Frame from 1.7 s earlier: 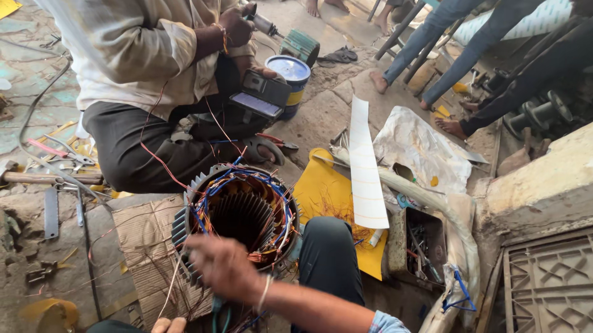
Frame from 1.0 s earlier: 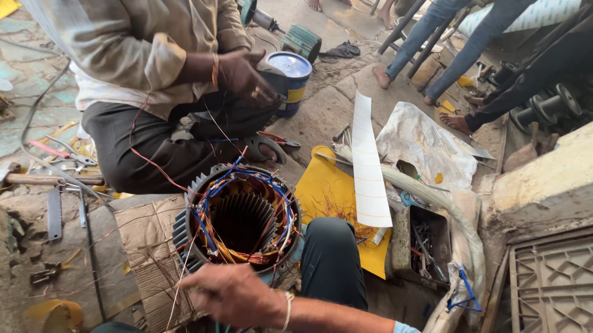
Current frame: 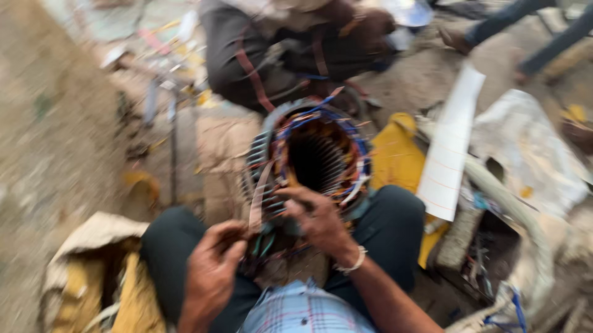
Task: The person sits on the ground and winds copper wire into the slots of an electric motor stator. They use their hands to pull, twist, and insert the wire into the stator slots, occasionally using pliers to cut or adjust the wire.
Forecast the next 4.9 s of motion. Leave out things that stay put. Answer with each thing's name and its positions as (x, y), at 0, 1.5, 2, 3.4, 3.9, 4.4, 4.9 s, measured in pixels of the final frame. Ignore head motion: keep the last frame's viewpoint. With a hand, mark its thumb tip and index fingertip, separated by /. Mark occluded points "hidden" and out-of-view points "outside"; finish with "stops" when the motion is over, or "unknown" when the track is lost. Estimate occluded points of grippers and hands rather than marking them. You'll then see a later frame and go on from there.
small flat metal scraper blade: (295, 200) (307, 171) hidden hidden hidden (240, 238) (249, 224)
copper lead wire: (260, 196) (280, 196) (282, 178) (256, 198) (247, 189) (257, 189) (256, 190)
left hand: (238, 243)/(238, 226) (281, 227)/(291, 218) (299, 259)/(300, 251) (248, 242)/(239, 229) (206, 229)/(216, 223) (216, 212)/(227, 209) (214, 219)/(227, 213)
right hand: (290, 202)/(279, 192) (293, 167)/(286, 157) (285, 217)/(273, 212) (265, 205)/(261, 204) (242, 236)/(227, 224) (251, 235)/(243, 226) (250, 238)/(244, 230)

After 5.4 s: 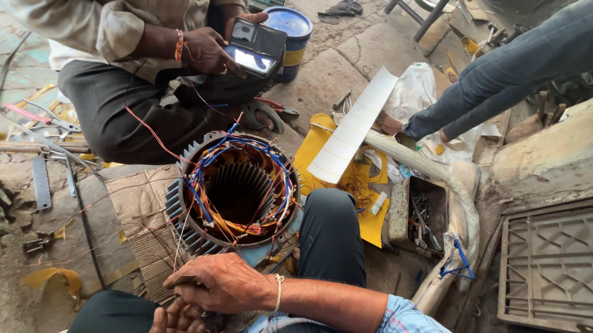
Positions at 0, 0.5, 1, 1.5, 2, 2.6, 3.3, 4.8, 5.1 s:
small flat metal scraper blade: (183, 281) (210, 241) (210, 204) (201, 226) (220, 205) (208, 206) hidden (233, 196) (226, 191)
copper lead wire: (181, 242) (196, 248) (235, 238) (214, 254) (209, 245) (186, 236) (185, 244) (198, 241) (243, 206)
left hand: (154, 292)/(191, 282) (194, 308)/(193, 300) (224, 315)/(224, 295) (200, 321)/(204, 302) (191, 320)/(202, 304) (149, 317)/(153, 301) (176, 320)/(186, 306) (180, 285)/(195, 275) (281, 266)/(285, 260)
right hand: (183, 291)/(172, 284) (206, 250)/(194, 243) (209, 209)/(199, 206) (192, 237)/(181, 230) (214, 212)/(204, 206) (199, 213)/(189, 202) (190, 285)/(183, 294) (224, 203)/(215, 191) (226, 198)/(214, 193)

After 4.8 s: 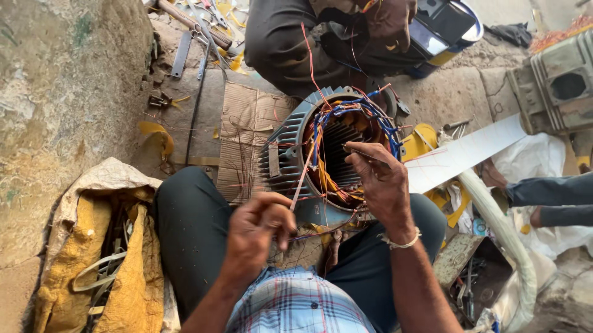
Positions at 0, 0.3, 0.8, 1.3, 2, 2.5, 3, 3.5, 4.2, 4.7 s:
small flat metal scraper blade: (363, 156) (357, 149) (346, 214) (320, 214) (282, 213) (313, 187) (350, 155) (328, 175) (299, 203) (313, 201)
copper lead wire: (303, 176) (344, 170) (330, 172) (312, 187) (288, 173) (285, 172) (329, 191) (310, 191) (406, 178) (406, 178)
left hand: (292, 203)/(305, 202) (374, 242)/(378, 239) (359, 247)/(359, 243) (312, 254)/(319, 243) (240, 213)/(250, 209) (267, 221)/(263, 211) (322, 260)/(328, 246) (299, 234)/(303, 231) (301, 215)/(294, 207) (344, 146)/(346, 133)
right hand: (351, 158)/(349, 143) (353, 155)/(345, 144) (347, 214)/(337, 208) (331, 199)/(325, 189) (287, 205)/(277, 193) (309, 193)/(304, 181) (342, 159)/(339, 150) (323, 186)/(323, 173) (298, 211)/(297, 200) (306, 207)/(306, 196)

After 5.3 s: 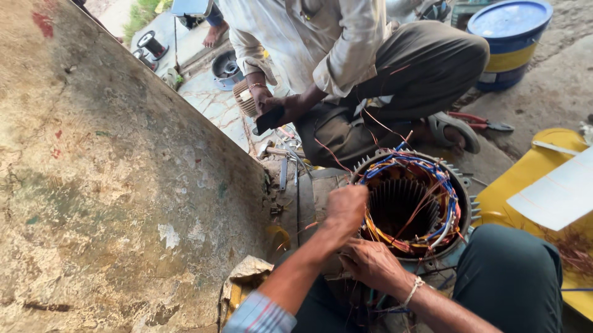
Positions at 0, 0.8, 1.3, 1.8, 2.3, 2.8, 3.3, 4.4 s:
small flat metal scraper blade: (346, 252) (324, 256) (333, 220) (322, 281) (359, 239) (326, 225) hidden (312, 225)
copper lead wire: (313, 225) (327, 271) (321, 253) (317, 250) (322, 251) (316, 254) (315, 247) (316, 255)
left hand: (354, 201)/(354, 207) (313, 284)/(321, 283) (303, 285)/(313, 283) (299, 285)/(308, 283) (301, 287)/(308, 283) (298, 284)/(305, 279) (294, 281)/(299, 278) (300, 280)/(307, 281)
right hand: (342, 261)/(343, 252) (325, 257)/(317, 249) (326, 219)/(323, 213) (322, 289)/(319, 283) (349, 245)/(347, 241) (323, 234)/(322, 232) (321, 258)/(313, 253) (316, 226)/(311, 222)

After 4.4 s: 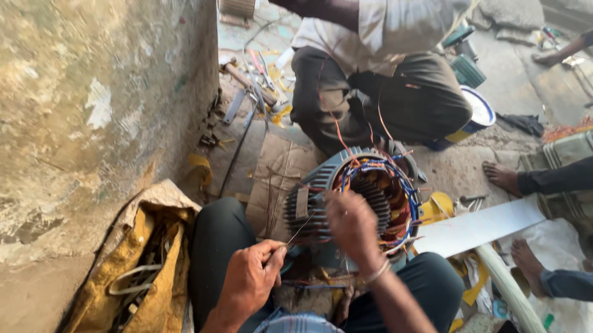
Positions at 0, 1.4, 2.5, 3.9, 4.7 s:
small flat metal scraper blade: (326, 201) (357, 200) hidden (341, 241) (334, 244)
copper lead wire: (302, 228) (318, 214) (318, 210) (339, 216) (327, 215)
left hand: (282, 250)/(282, 251) (301, 252)/(297, 250) (286, 260)/(297, 258) (317, 270)/(313, 265) (304, 252)/(306, 255)
right hand: (331, 204)/(327, 197) (349, 198)/(347, 186) (313, 230)/(312, 232) (339, 244)/(334, 234) (332, 243)/(325, 234)

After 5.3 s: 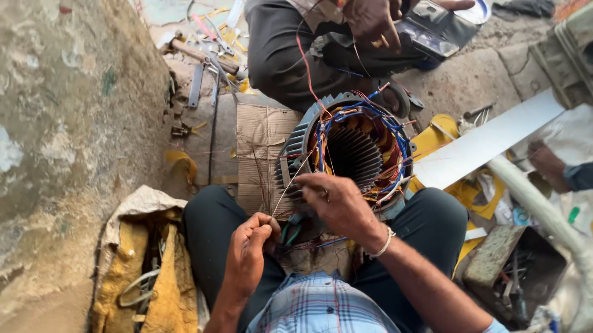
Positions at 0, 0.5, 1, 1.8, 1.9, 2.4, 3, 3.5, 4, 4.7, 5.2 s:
small flat metal scraper blade: (311, 188) (307, 191) (343, 160) (280, 212) (317, 165) hidden hidden (348, 159) (346, 159) (330, 159) (328, 162)
copper lead wire: (291, 183) (293, 181) (303, 165) (293, 173) (289, 181) (292, 177) (293, 179) (291, 169) (283, 160) (326, 192) (313, 197)
left hand: (269, 227)/(280, 233) (271, 216)/(269, 229) (265, 206)/(280, 202) (255, 215)/(266, 211) (258, 216)/(270, 212) (267, 218)/(278, 219) (268, 222)/(269, 212) (255, 202)/(256, 185) (246, 190)/(253, 170) (347, 252)/(344, 243) (317, 246)/(323, 238)
right hand: (313, 189)/(307, 178) (305, 202)/(301, 191) (339, 161)/(334, 150) (291, 208)/(282, 195) (310, 176)/(305, 165) (303, 180)/(300, 173) (292, 202)/(286, 193) (341, 162)/(334, 152) (338, 161)/(332, 151) (322, 165)/(320, 160) (317, 164)/(314, 156)

